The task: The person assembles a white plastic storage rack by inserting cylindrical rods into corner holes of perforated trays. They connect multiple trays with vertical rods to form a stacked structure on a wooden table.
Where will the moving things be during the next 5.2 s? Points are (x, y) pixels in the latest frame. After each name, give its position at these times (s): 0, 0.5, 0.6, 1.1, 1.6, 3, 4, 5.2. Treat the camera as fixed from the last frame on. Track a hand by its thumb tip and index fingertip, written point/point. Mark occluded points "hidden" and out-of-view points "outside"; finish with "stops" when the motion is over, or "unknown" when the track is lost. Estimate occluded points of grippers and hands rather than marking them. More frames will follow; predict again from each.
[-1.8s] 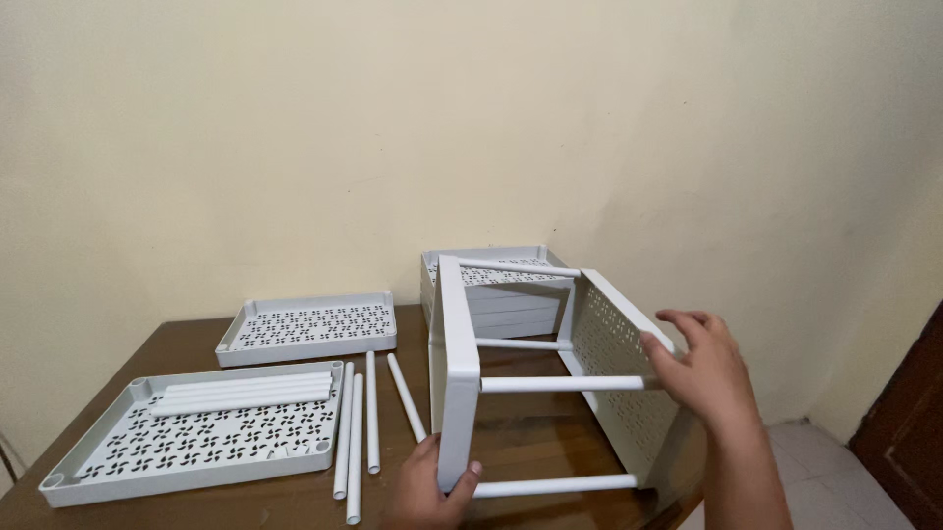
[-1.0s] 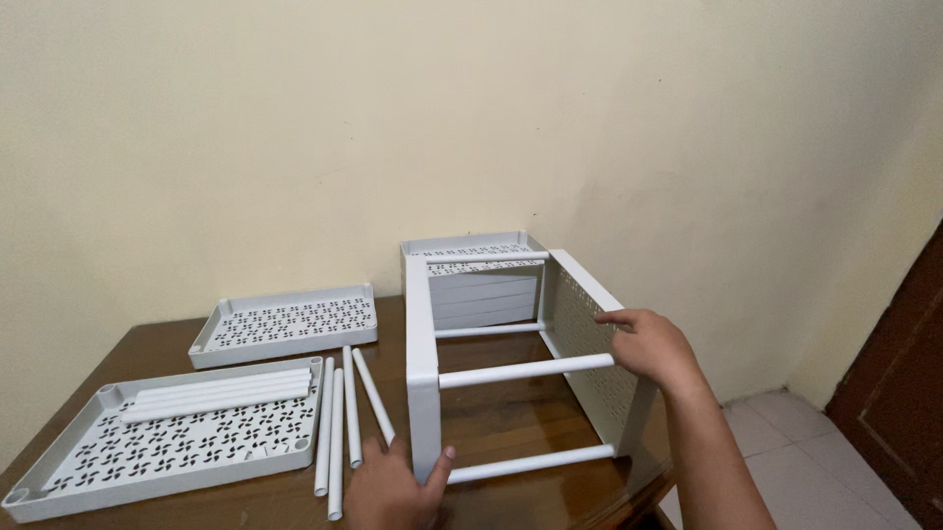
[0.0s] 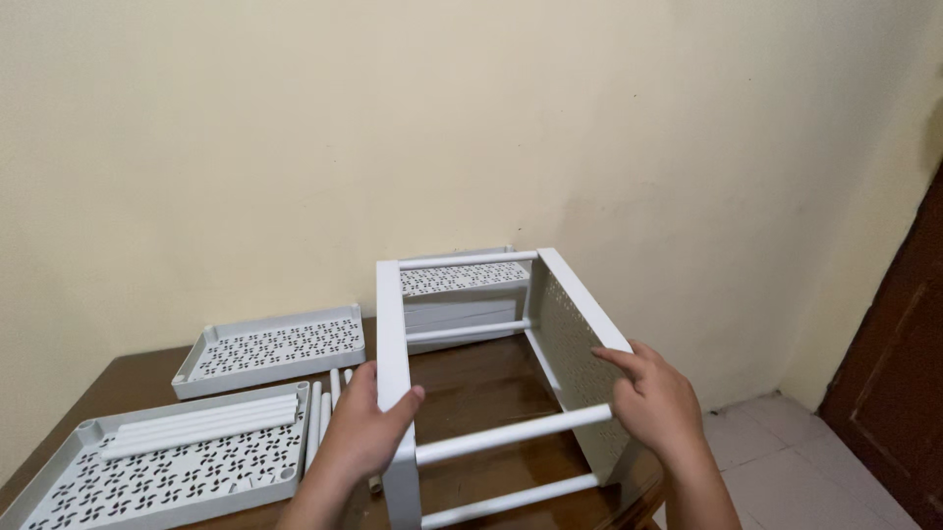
white perforated tray: (393, 386) (394, 338) (391, 339) (391, 334) (380, 343) (380, 393) (378, 385) (372, 389)
white perforated tray with four attached rods: (584, 361) (592, 321) (591, 318) (581, 314) (568, 322) (595, 359) (550, 359) (550, 359)
left hand: (420, 388)/(393, 367) (432, 426)/(390, 385) (428, 429)/(389, 395) (420, 438)/(394, 420) (375, 367)/(354, 351) (410, 462)/(358, 388) (405, 480)/(371, 436) (381, 433)/(361, 394)
right hand: (627, 389)/(599, 356) (624, 418)/(636, 355) (611, 414)/(645, 361) (577, 417)/(613, 375) (587, 396)/(615, 352) (628, 431)/(643, 348) (516, 461)/(528, 417) (396, 425)/(417, 413)

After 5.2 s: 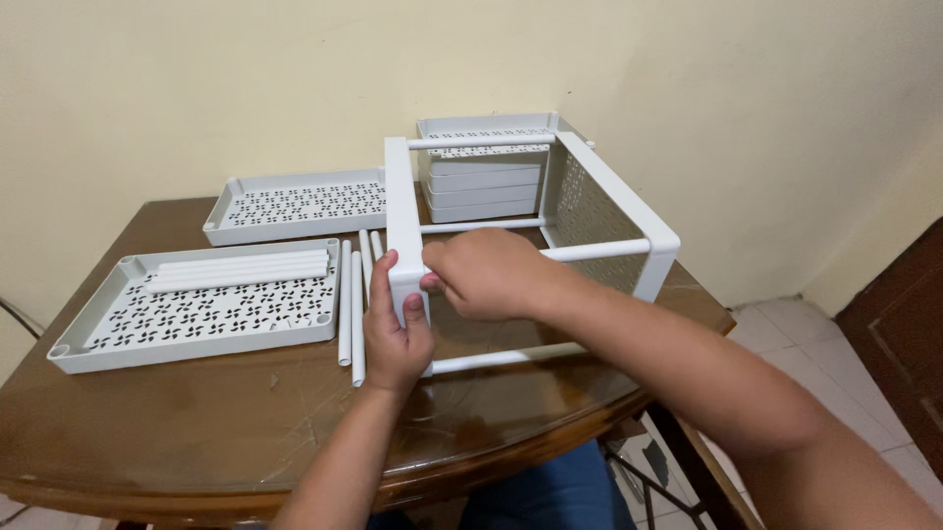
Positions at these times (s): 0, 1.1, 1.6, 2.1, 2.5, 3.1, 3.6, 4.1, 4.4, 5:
left hand: (414, 291)/(394, 253) (412, 260)/(417, 251) (414, 258)/(418, 250) (413, 263)/(416, 251) (418, 265)/(416, 253) (414, 267)/(413, 254) stops
right hand: (429, 284)/(450, 276) (438, 286)/(458, 289) (438, 287)/(457, 274) (428, 275)/(455, 295) (434, 285)/(444, 286) (431, 283)/(451, 274) (431, 286)/(447, 282) (424, 283)/(442, 296) (434, 289)/(448, 291) (428, 303)/(453, 293)

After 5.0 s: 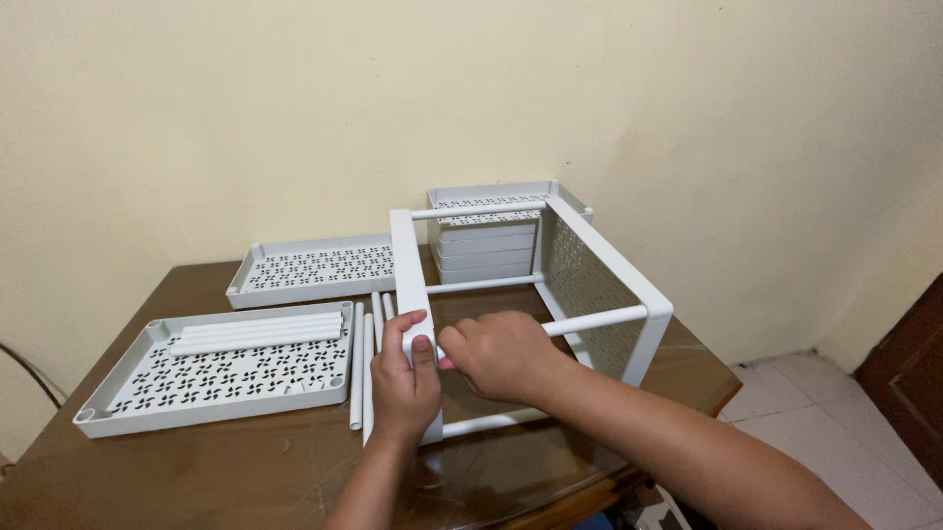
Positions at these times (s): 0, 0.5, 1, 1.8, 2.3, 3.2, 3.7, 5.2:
white perforated tray with four attached rods: (597, 291) (597, 291) (605, 293) (606, 291) (610, 302) (662, 298) (664, 296) (610, 305)
left hand: (425, 333)/(426, 319) (435, 360)/(404, 321) (458, 397)/(440, 388) (457, 394)/(441, 376) (458, 392)/(446, 386) (453, 382)/(441, 395) (454, 385)/(440, 399) (467, 391)/(452, 396)
right hand: (442, 361)/(465, 351) (468, 384)/(463, 364) (457, 435)/(455, 415) (452, 431)/(454, 418) (458, 419)/(471, 435) (459, 432)/(461, 423) (454, 432)/(455, 425) (461, 431)/(454, 428)

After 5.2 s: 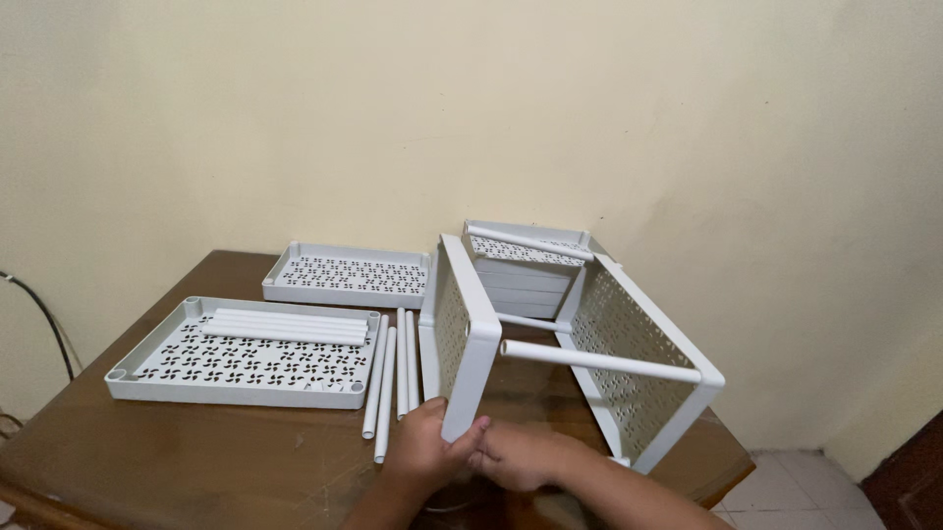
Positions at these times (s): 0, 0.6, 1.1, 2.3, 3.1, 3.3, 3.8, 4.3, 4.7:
white perforated tray: (458, 333) (452, 324) (450, 325) (455, 330) (434, 328) (443, 328) (464, 334) (476, 346) (484, 363)
white perforated tray with four attached rods: (637, 361) (634, 353) (649, 344) (647, 340) (655, 361) (654, 358) (649, 352) (671, 347) (671, 347)
left hand: (485, 422)/(468, 424) (482, 410)/(465, 414) (481, 406)/(467, 415) (485, 419)/(469, 423) (466, 407)/(454, 411) (468, 412)/(454, 411) (471, 418)/(452, 410) (466, 427)/(443, 419) (470, 439)/(442, 425)
right hand: (471, 461)/(463, 457) (467, 459)/(469, 452) (461, 456)/(473, 446) (472, 464)/(478, 457) (479, 453)/(497, 447) (477, 455)/(495, 447) (479, 455)/(497, 449) (498, 449)/(521, 444) (524, 446)/(521, 400)

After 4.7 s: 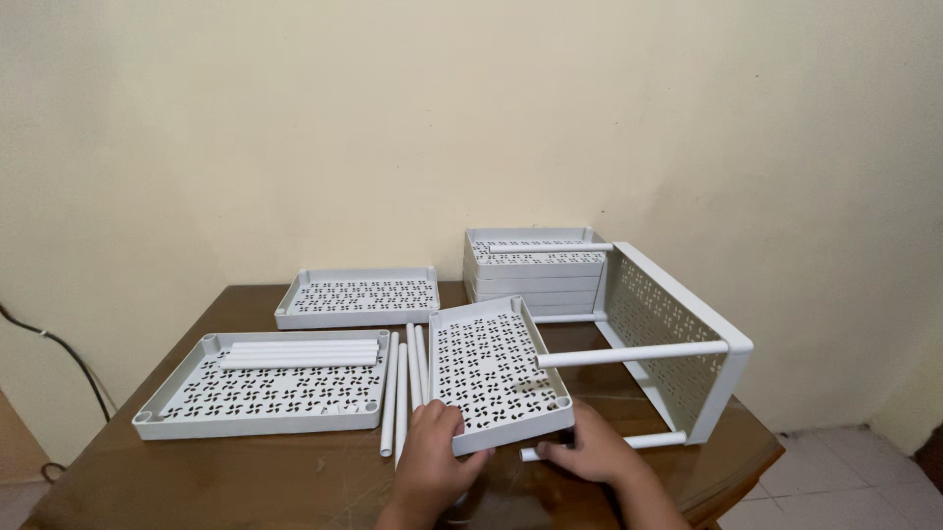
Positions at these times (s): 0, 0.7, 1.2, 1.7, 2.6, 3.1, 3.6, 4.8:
white plastic rod: (423, 368) (423, 368) (423, 368) (423, 368) (423, 368) (426, 397) (424, 379) (444, 398)
left hand: (487, 448)/(458, 437) (486, 464)/(459, 409) (480, 467)/(465, 429) (478, 474)/(469, 432) (425, 424)/(427, 413) (428, 469)/(434, 408) (428, 410)/(435, 389) (432, 416)/(440, 405)
right hand: (543, 450)/(536, 404) (544, 448)/(548, 402) (558, 471)/(571, 445) (555, 454)/(564, 426) (485, 417)/(498, 419) (502, 408)/(514, 416) (495, 409)/(511, 418) (463, 421)/(458, 406)

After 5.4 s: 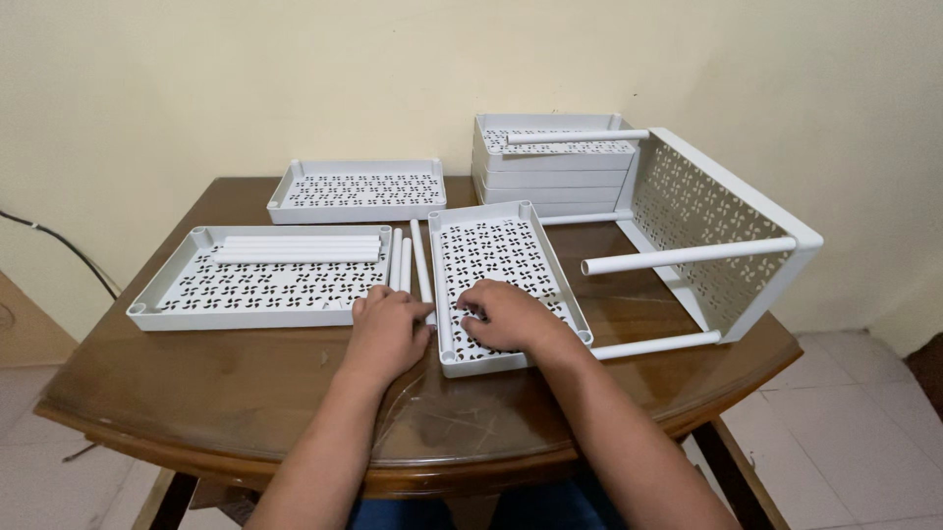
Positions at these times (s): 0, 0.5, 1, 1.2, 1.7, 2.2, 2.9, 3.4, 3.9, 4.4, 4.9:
white plastic rod: (421, 269) (423, 267) (437, 265) (447, 266) (468, 252) (464, 290) stops
white plastic rod: (405, 274) (405, 274) (405, 274) (405, 274) (405, 274) (405, 274) (405, 274) (425, 284) (434, 281) (458, 284) (472, 287)
left hand: (425, 330)/(432, 308) (426, 315)/(432, 300) (439, 301)/(443, 282) (452, 318)/(459, 298) (471, 347)/(472, 339) (418, 306)/(411, 314) (417, 327)/(399, 323) (424, 331)/(407, 323) (427, 316)/(422, 299) (448, 323)/(451, 303) (453, 323)/(444, 304)
right hand: (466, 324)/(463, 310) (465, 323)/(464, 309) (459, 320)/(437, 263) (464, 315)/(437, 275) (462, 312)/(462, 303) (458, 330)/(459, 314) (465, 326)/(464, 322) (467, 327)/(462, 325) (469, 317)/(457, 298) (469, 330)/(438, 301) (467, 335)/(444, 307)

